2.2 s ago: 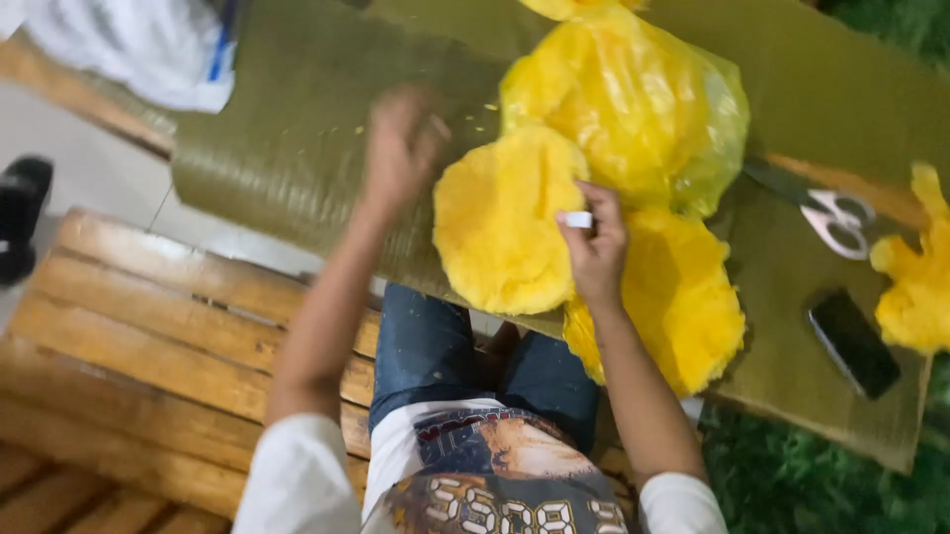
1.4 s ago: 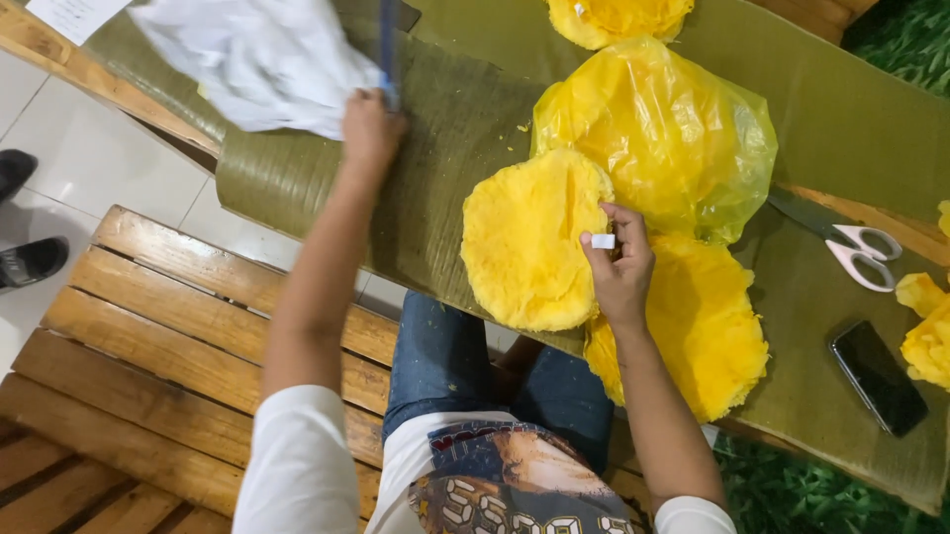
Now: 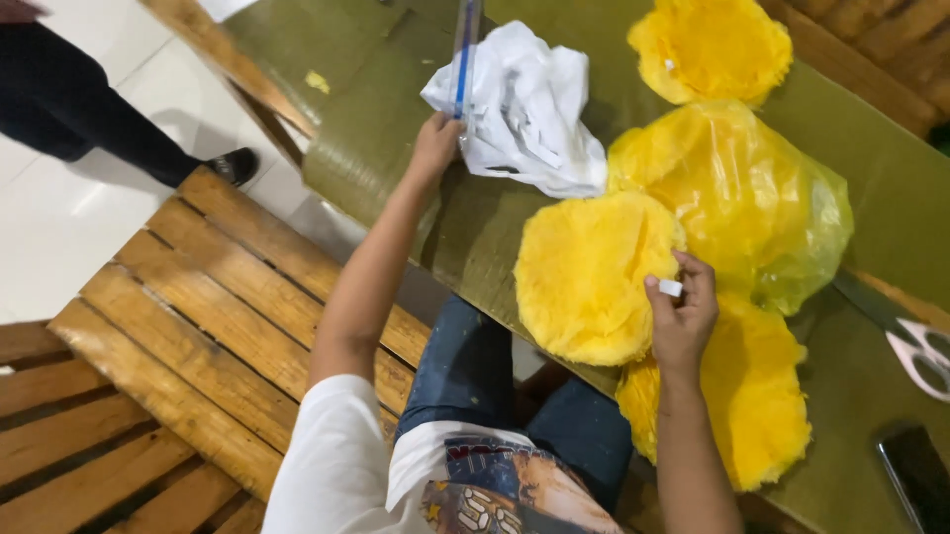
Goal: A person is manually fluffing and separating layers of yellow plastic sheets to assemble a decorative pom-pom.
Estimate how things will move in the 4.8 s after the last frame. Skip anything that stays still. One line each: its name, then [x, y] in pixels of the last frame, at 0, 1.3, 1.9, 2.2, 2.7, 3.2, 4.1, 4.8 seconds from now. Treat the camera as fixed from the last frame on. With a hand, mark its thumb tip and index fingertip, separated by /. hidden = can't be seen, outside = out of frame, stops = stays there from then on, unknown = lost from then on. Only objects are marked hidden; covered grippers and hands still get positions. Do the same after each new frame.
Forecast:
stack of round yellow sheets: [597, 277] [600, 243] [585, 257] [585, 261] [594, 250] [590, 245] [593, 246] [590, 255]
white plastic bag of paper strips: [520, 111] [492, 99] [492, 99] [492, 99] [492, 99] [486, 91] [547, 118] [547, 118]
clear ruler with blue stripe: [465, 62] [402, 78] stops
small white paper strip: [669, 288] [635, 255] [574, 242] [578, 247] hidden hidden hidden hidden
left hand: [466, 122]/[461, 119] [646, 258]/[630, 258] [556, 237]/[554, 248] [559, 242]/[559, 241] [452, 129]/[439, 148] [457, 75]/[463, 67] [592, 244]/[587, 242] [545, 247]/[550, 218]
right hand: [654, 277]/[678, 254] [631, 280]/[655, 232] [633, 258]/[647, 226] [627, 266]/[646, 229] [656, 269]/[673, 217] [653, 263]/[662, 215] [642, 289]/[659, 241] [646, 285]/[640, 274]

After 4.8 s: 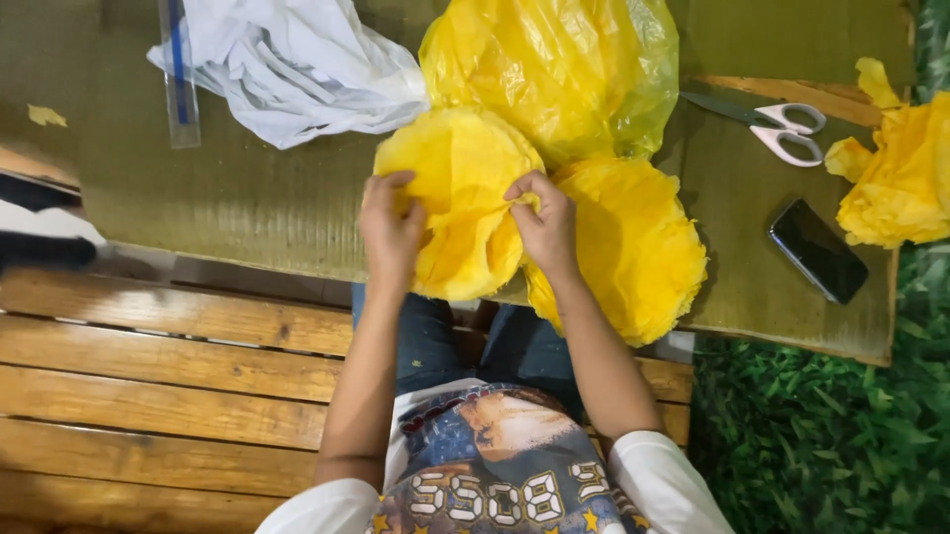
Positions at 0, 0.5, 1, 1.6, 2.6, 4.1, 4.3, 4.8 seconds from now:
stack of round yellow sheets: [457, 200] [488, 194] [484, 203] [478, 200] [474, 198] [470, 195] [486, 199] [482, 195]
left hand: [415, 207]/[408, 176] [333, 222]/[282, 164] [315, 193]/[284, 138] [516, 246]/[497, 205] [516, 230]/[500, 209] [488, 233]/[505, 198] [409, 223]/[404, 163] [302, 218]/[227, 152]
right hand: [518, 211]/[507, 202] [559, 214]/[549, 197] [548, 214]/[538, 192] [536, 196]/[544, 166] [525, 220]/[532, 172] [512, 228]/[509, 165] [529, 225]/[544, 153] [538, 216]/[569, 153]

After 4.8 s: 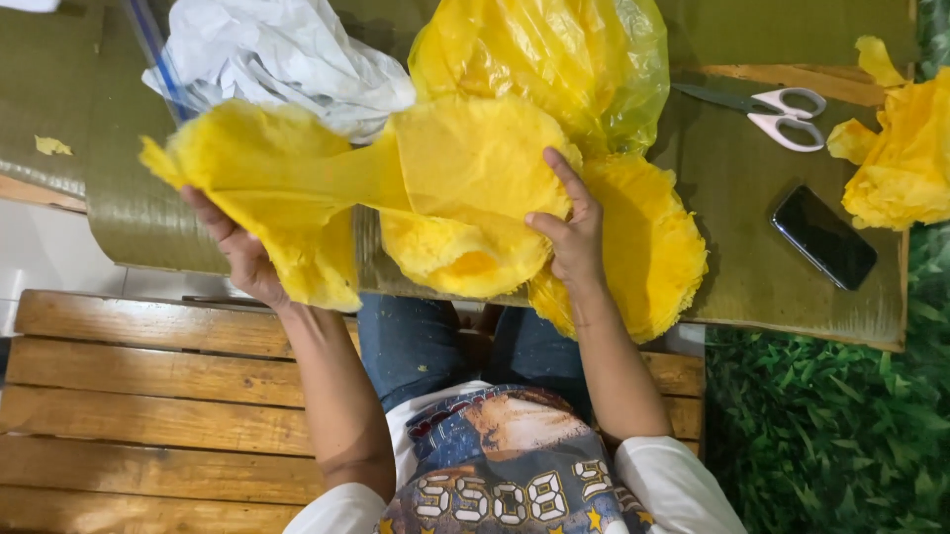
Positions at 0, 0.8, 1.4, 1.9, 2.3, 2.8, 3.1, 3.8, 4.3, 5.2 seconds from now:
white plastic bag of paper strips: [282, 62] [282, 62] [282, 62] [282, 62] [282, 62] [282, 62] [282, 62] [256, 58] [300, 76] [357, 84]
yellow plastic bag: [540, 65] [540, 65] [540, 65] [540, 65] [540, 65] [540, 65] [540, 65] [530, 48] [543, 63] [536, 68]
left hand: [293, 227]/[214, 165] [515, 233]/[484, 197] [511, 234]/[484, 200] [490, 238]/[481, 212] [482, 227]/[480, 224] [473, 192]/[475, 204] [488, 219]/[480, 176] [370, 108]/[363, 99] [407, 94]/[422, 111] [404, 173]/[422, 165]
right hand: [529, 215]/[558, 152] [523, 201]/[536, 151] [512, 211]/[528, 155] [514, 211]/[526, 157] [505, 224]/[513, 160] [508, 221]/[506, 173] [516, 200]/[537, 167] [435, 82]/[423, 68] [496, 23]/[488, 36] [530, 88]/[529, 95]

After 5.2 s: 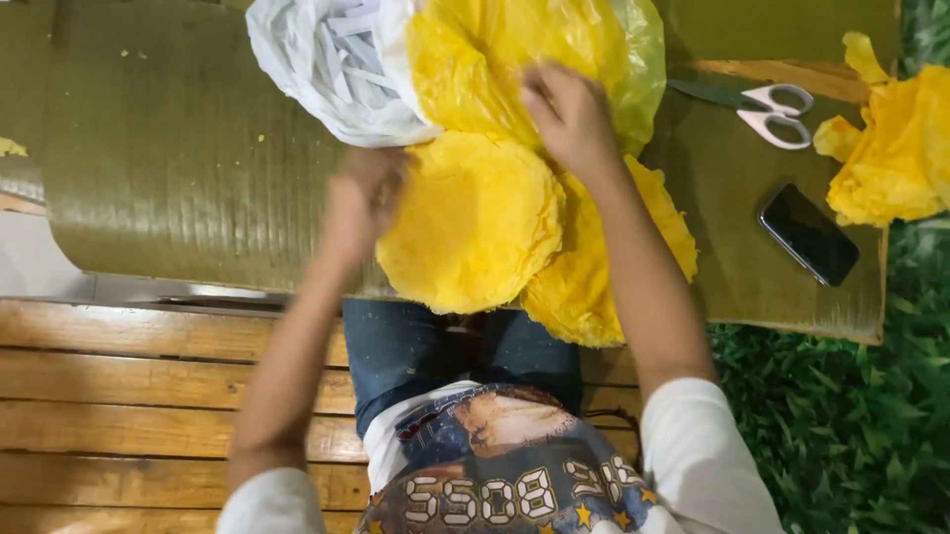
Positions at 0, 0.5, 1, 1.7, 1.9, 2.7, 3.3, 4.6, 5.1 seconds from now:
stack of round yellow sheets: [471, 223] [459, 225] [460, 228] [445, 233] [446, 234] [448, 234] [448, 234] [457, 233] [459, 233]
yellow plastic bag: [534, 68] [543, 90] stops
left hand: [394, 176]/[414, 167] [523, 235]/[480, 187] [468, 239]/[479, 220] [478, 257]/[467, 242] [481, 249]/[468, 237] [459, 245]/[465, 253] [466, 243]/[465, 246] [423, 220]/[422, 224] [413, 228]/[406, 224]
right hand: [526, 87]/[525, 93] [511, 220]/[528, 147] [520, 216]/[522, 193] [485, 242]/[487, 220] [482, 239]/[488, 209] [466, 259]/[480, 249] [482, 248]/[488, 252] [506, 235]/[516, 233] [504, 258]/[500, 206]

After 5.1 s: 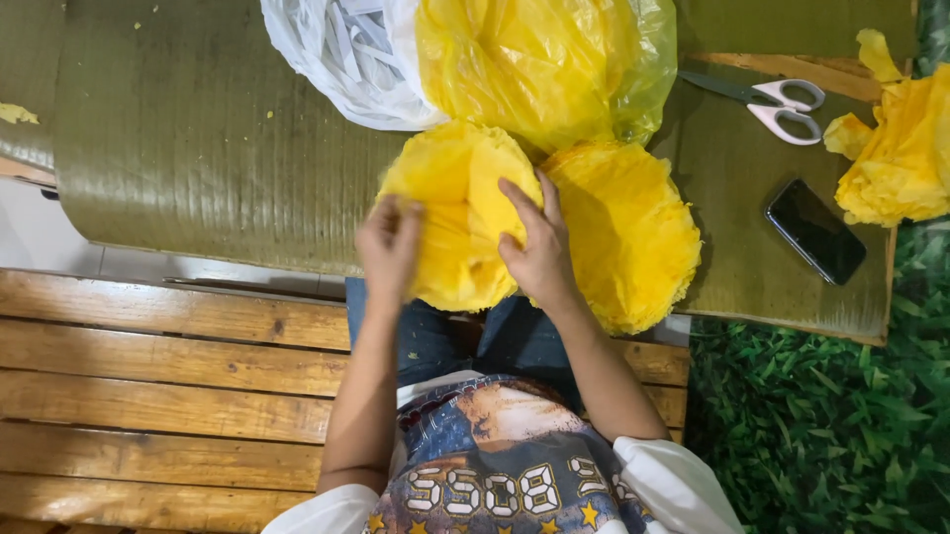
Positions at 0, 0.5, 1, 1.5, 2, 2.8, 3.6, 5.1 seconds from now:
stack of round yellow sheets: [460, 215] [449, 213] [471, 211] [470, 208] [473, 204] [449, 207] [484, 205] [453, 210]
left hand: [414, 207]/[407, 204] [460, 236]/[480, 229] [427, 241]/[410, 171] [268, 239]/[163, 176] [320, 229]/[299, 152] [444, 202]/[447, 177] [289, 223]/[228, 155] [461, 218]/[461, 217]
right hand: [505, 240]/[502, 186] [482, 252]/[481, 182] [510, 234]/[513, 166] [517, 227]/[532, 159] [517, 222]/[529, 154] [514, 203]/[519, 156] [534, 219]/[548, 154] [503, 225]/[492, 224]

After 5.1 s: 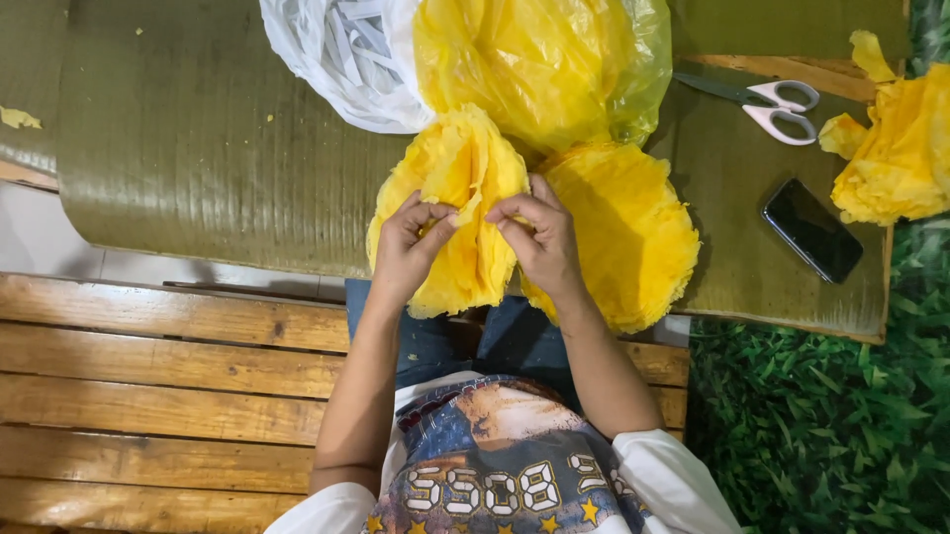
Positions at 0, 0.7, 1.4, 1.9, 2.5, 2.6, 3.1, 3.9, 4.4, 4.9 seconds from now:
stack of round yellow sheets: [451, 209] [448, 208] [464, 211] [456, 212] [461, 212] [458, 212] [462, 212] [465, 212] [489, 208] [489, 199]
left hand: [459, 217]/[459, 217] [486, 212]/[460, 197] [426, 197]/[427, 208] [486, 204]/[483, 200] [461, 203]/[446, 213] [491, 213]/[457, 209] [460, 206]/[452, 201] [451, 250]/[456, 197] [330, 236]/[273, 166] [371, 203]/[353, 147]
right hand: [501, 223]/[490, 222] [484, 232]/[480, 228] [507, 228]/[492, 186] [474, 198]/[488, 200] [502, 190]/[506, 199] [500, 192]/[505, 202] [504, 194]/[518, 173] [495, 247]/[490, 199] [531, 228]/[545, 164] [542, 217]/[560, 155]

